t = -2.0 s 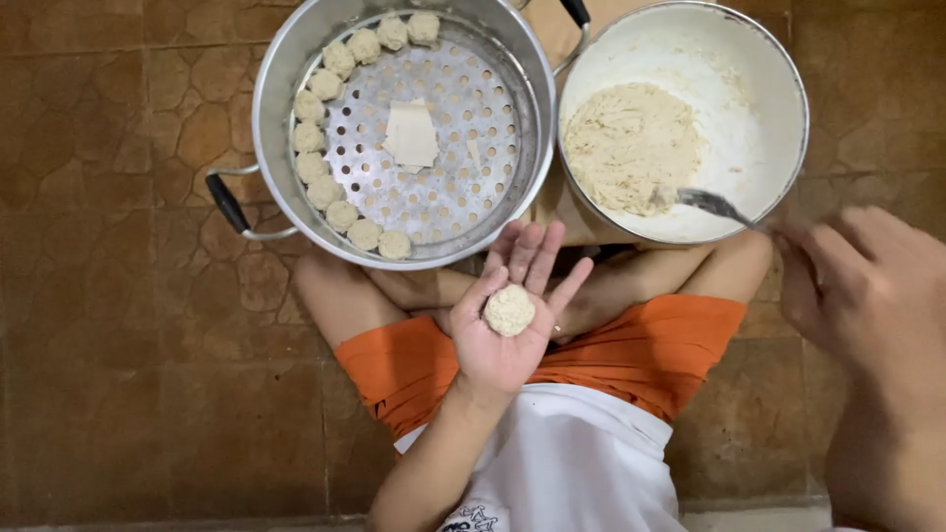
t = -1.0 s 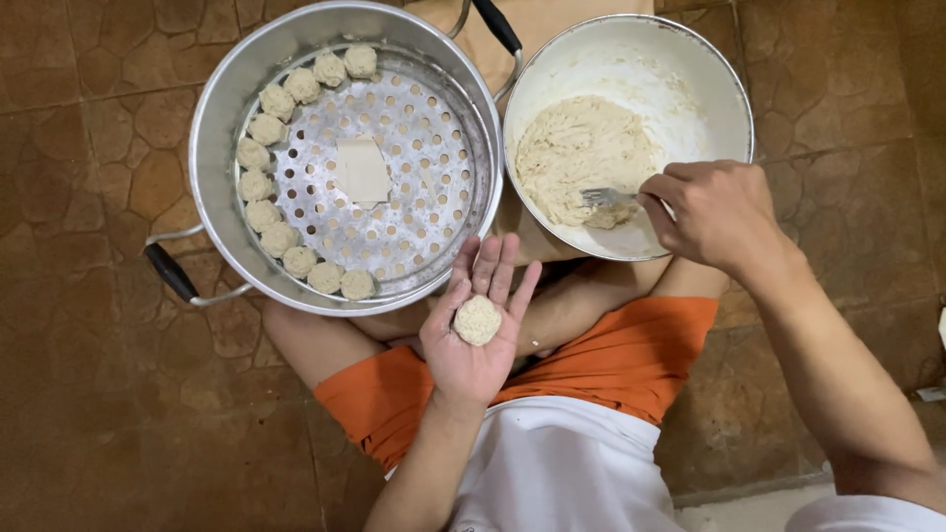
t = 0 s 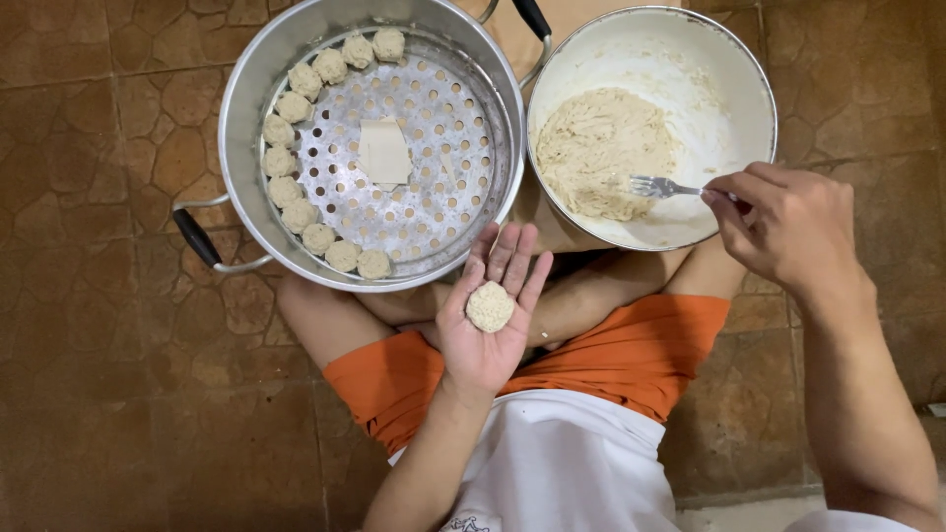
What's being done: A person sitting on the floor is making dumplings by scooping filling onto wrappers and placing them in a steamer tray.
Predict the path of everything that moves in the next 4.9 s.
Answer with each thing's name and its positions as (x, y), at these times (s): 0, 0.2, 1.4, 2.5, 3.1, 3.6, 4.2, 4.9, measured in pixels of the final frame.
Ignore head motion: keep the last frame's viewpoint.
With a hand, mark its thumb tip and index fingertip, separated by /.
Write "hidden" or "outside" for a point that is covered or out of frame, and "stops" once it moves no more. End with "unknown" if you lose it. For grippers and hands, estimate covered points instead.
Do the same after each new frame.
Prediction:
metal fork: (689, 191) (693, 196) (574, 314) (586, 313) (616, 310) (612, 319) (626, 327) (620, 322)
round filled dumpling: (489, 306) (489, 307) (481, 331) (502, 325) (500, 327) (503, 328) (508, 324) (512, 328)
left hand: (478, 264)/(493, 228) (487, 271)/(492, 231) (481, 289)/(483, 244) (480, 286)/(510, 248) (486, 286)/(509, 258) (474, 281)/(517, 262) (484, 277)/(518, 261) (500, 282)/(524, 257)
right hand: (713, 187)/(715, 195) (717, 193)/(716, 200) (637, 310)/(586, 308) (661, 313)/(612, 309) (698, 306)/(644, 304) (709, 319)/(635, 313) (714, 335)/(646, 319) (718, 327)/(640, 311)

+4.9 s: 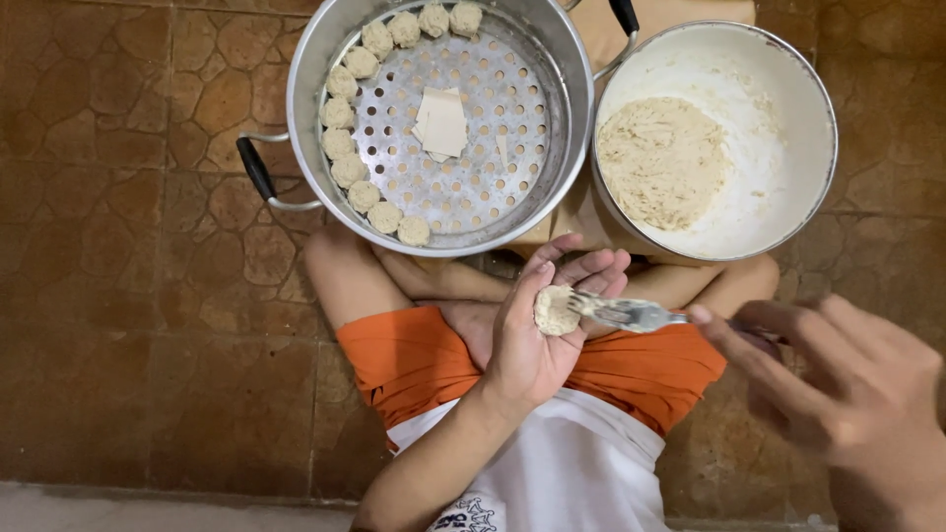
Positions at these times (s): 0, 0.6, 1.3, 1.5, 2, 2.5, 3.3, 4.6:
metal fork: (674, 318) (659, 321) (662, 317) (650, 313) (652, 327) (689, 322) (669, 320) (653, 320)
right hand: (774, 335)/(700, 308) (728, 328)/(683, 319) (722, 325)/(686, 310) (737, 327)/(668, 307) (719, 342)/(673, 318) (774, 329)/(708, 313) (751, 337)/(693, 317) (742, 336)/(679, 319)

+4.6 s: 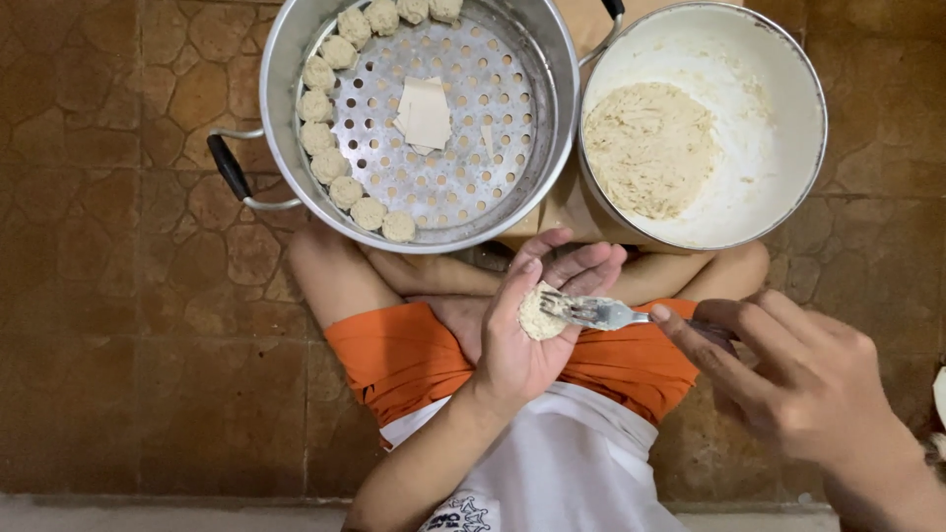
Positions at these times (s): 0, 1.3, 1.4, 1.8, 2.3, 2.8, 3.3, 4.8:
metal fork: (641, 318) (684, 315) (648, 320) (676, 326) (690, 324) (657, 331) (686, 331) (661, 332)
left hand: (535, 261)/(567, 237) (545, 271)/(564, 242) (547, 273)/(570, 251) (531, 267)/(564, 248) (547, 278)/(562, 242) (546, 283)/(563, 250) (516, 264)/(559, 245) (504, 272)/(571, 249)
right hand: (730, 333)/(667, 316) (778, 334)/(711, 310) (725, 331)/(671, 312) (781, 336)/(694, 315) (778, 346)/(714, 318) (760, 349)/(680, 326) (796, 345)/(707, 319) (755, 337)/(678, 326)

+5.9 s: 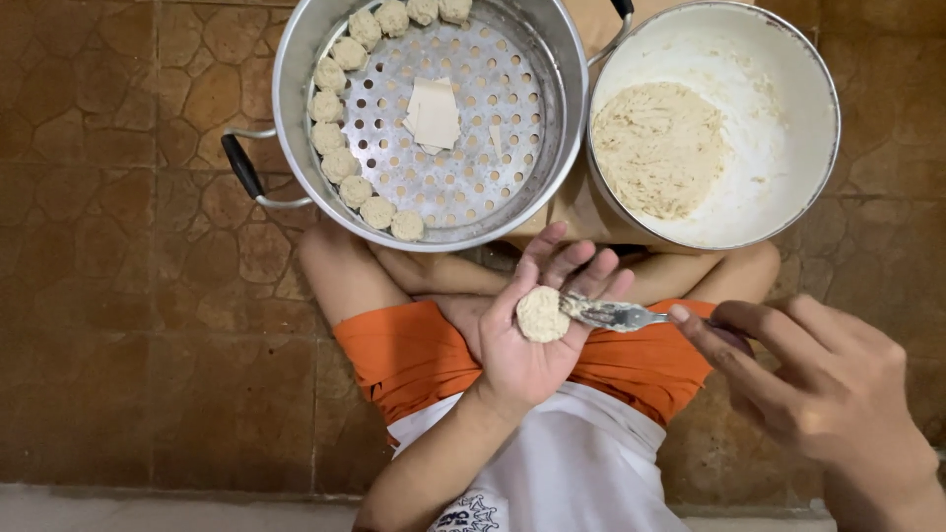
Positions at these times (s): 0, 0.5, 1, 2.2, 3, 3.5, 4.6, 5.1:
metal fork: (658, 318) (707, 301) (733, 202) (731, 209) (754, 223) stops
round filled dumpling: (542, 313) (532, 315) (524, 296) (509, 262) (500, 217) (486, 181) (444, 230) (446, 231)
left hand: (529, 261)/(562, 233) (502, 251)/(550, 228) (486, 237)/(538, 211) (464, 202)/(526, 166) (406, 197)/(457, 148) (283, 214)/(303, 169) (257, 225)/(272, 182) (259, 223)/(274, 181)
right hand: (735, 339)/(688, 320) (802, 315)/(747, 299) (789, 236)/(745, 209) (679, 243)/(662, 200) (501, 247)/(483, 183) (495, 196)/(464, 158) (460, 222)/(432, 212) (455, 151)/(443, 116)

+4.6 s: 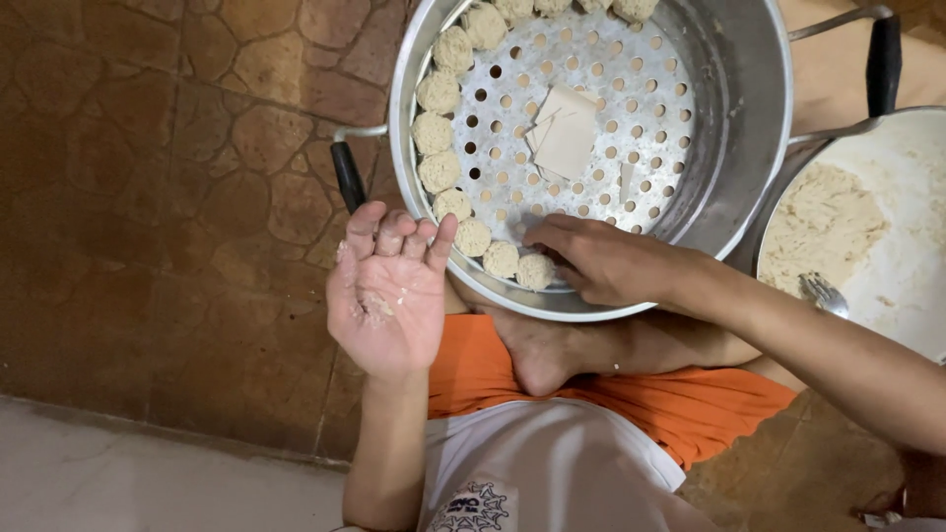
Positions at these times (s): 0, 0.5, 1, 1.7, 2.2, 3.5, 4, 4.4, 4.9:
metal fork: (838, 309) (838, 309) (838, 309) (838, 309) (838, 309) (914, 295) (870, 218) (842, 226) (835, 241)
square dumpling wrapper: (565, 134) (563, 131) (562, 131) (650, 238) (723, 326) (718, 318) stops
left hand: (344, 251)/(373, 205) (346, 248)/(375, 202) (356, 251)/(385, 201) (554, 242)/(623, 216) (730, 305)/(745, 257) (730, 305)/(746, 264) (725, 304)/(750, 259) stops
right hand: (559, 270)/(526, 247) (573, 184)/(569, 136) (568, 187)/(561, 152) (691, 226)/(690, 221) (788, 395)/(798, 367) outside (941, 258)/(928, 259) (892, 248)/(897, 256) (876, 265)/(879, 262)

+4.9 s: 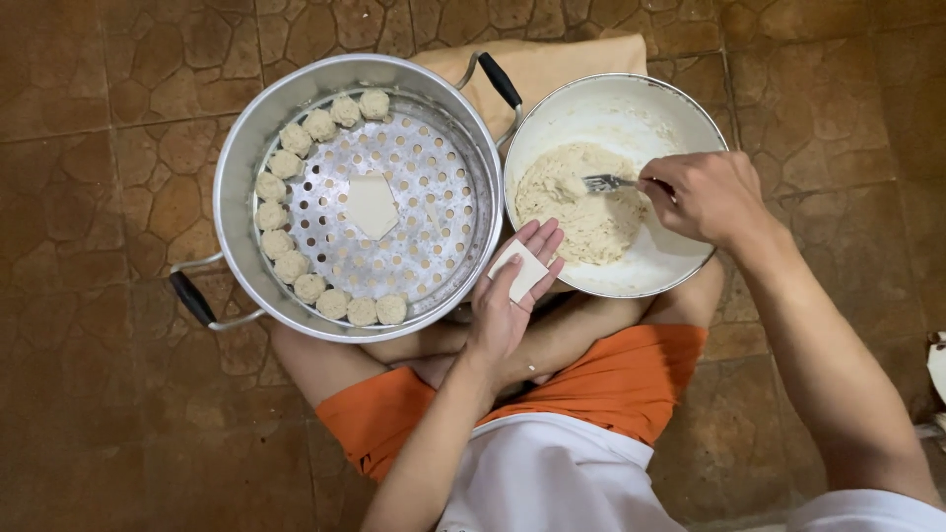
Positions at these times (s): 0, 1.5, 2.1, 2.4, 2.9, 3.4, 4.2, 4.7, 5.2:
metal fork: (636, 183) (598, 297) (601, 300) (619, 287) (621, 302) (617, 311) (625, 302) (639, 297) (621, 315)
square dumpling wrapper: (517, 272) (549, 326) (556, 344) (551, 333) (538, 313) (535, 314) (545, 316) (536, 310) (534, 307)
left hand: (523, 261)/(536, 222) (537, 311)/(568, 334) (544, 322)/(580, 355) (531, 320)/(569, 330) (519, 314)/(562, 313) (519, 313)/(552, 287) (535, 323)/(565, 307) (526, 319)/(558, 291) (522, 321)/(545, 296)
right hand: (650, 187)/(652, 184) (675, 277)/(603, 283) (668, 272)/(602, 287) (697, 273)/(623, 271) (702, 284)/(651, 284) (703, 306)/(645, 295) (697, 287)/(642, 282) (687, 289)/(655, 283) (699, 322)/(641, 313)

